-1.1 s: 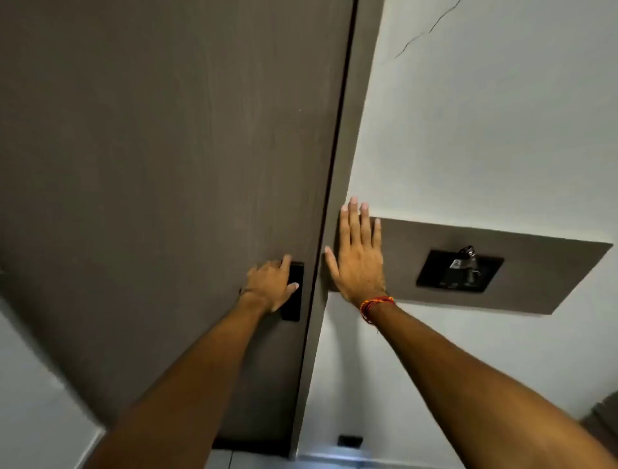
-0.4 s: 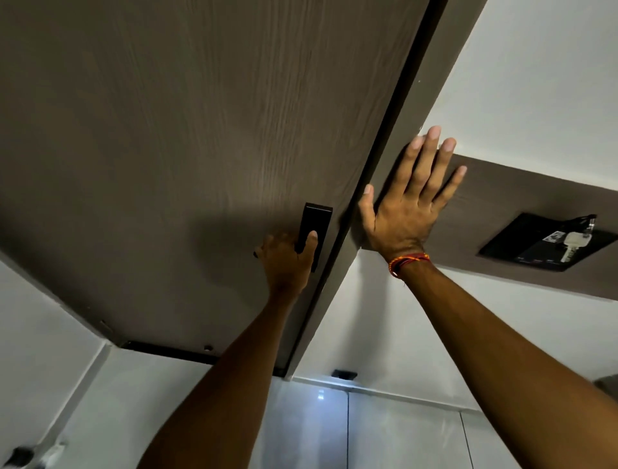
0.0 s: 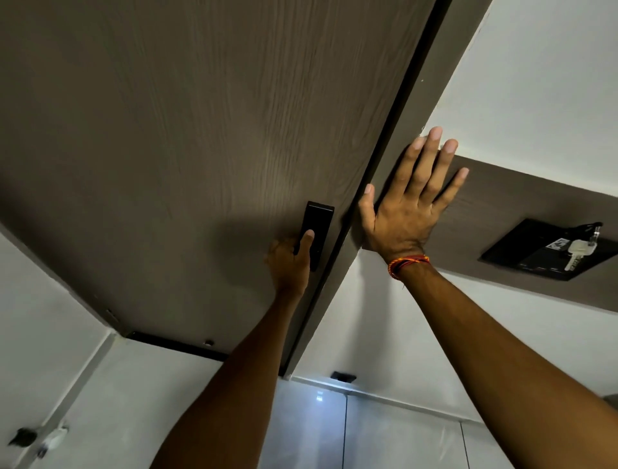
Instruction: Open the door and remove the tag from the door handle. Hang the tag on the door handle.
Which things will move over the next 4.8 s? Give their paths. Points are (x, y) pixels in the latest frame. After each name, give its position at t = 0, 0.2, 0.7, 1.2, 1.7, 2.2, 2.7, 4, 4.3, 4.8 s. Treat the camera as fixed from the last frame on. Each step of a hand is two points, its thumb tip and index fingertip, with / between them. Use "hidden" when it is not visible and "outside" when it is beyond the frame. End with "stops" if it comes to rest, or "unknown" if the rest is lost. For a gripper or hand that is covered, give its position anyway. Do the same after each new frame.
brown wooden door: (208, 160) (212, 161) (205, 158) (203, 202) (194, 239) (191, 249) (178, 355) stops
white do-not-disturb door tag: hidden hidden hidden outside outside outside (509, 341) outside outside outside
left hand: (309, 231)/(306, 257) (305, 239)/(304, 269) (304, 267)/(281, 286) (303, 308)/(271, 307) (311, 352)/(251, 331) (331, 355)/(235, 348) (326, 358)/(233, 347) (511, 430)/(515, 449) outside outside
right hand: (377, 179)/(426, 142) (374, 179)/(423, 141) (378, 190)/(426, 140) (384, 217)/(409, 163) (370, 232)/(396, 177) (312, 304)/(297, 274) (273, 259)/(274, 264) (535, 355)/(541, 373) outside outside

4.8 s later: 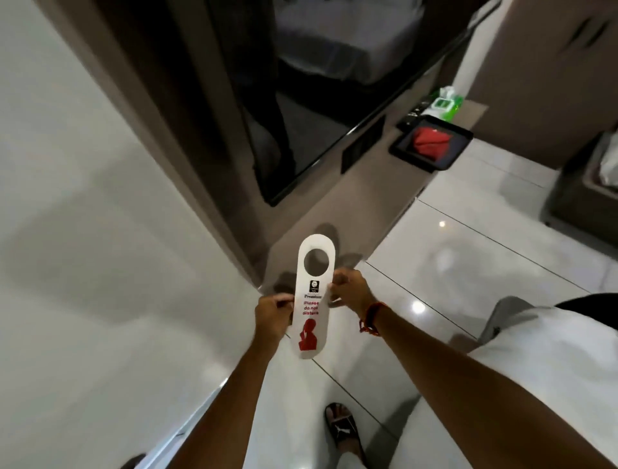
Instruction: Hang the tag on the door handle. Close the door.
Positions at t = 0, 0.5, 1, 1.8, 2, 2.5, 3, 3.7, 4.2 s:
white do-not-disturb door tag: (313, 296) (308, 267) (305, 272) (304, 278) (304, 278) hidden hidden hidden hidden
left hand: (298, 305)/(300, 304) (295, 274)/(295, 272) (296, 288)/(295, 273) (156, 361)/(139, 340) outside unknown
right hand: (336, 291)/(330, 289) (321, 262)/(321, 253) (317, 283)/(318, 253) (188, 342)/(182, 329) outside unknown

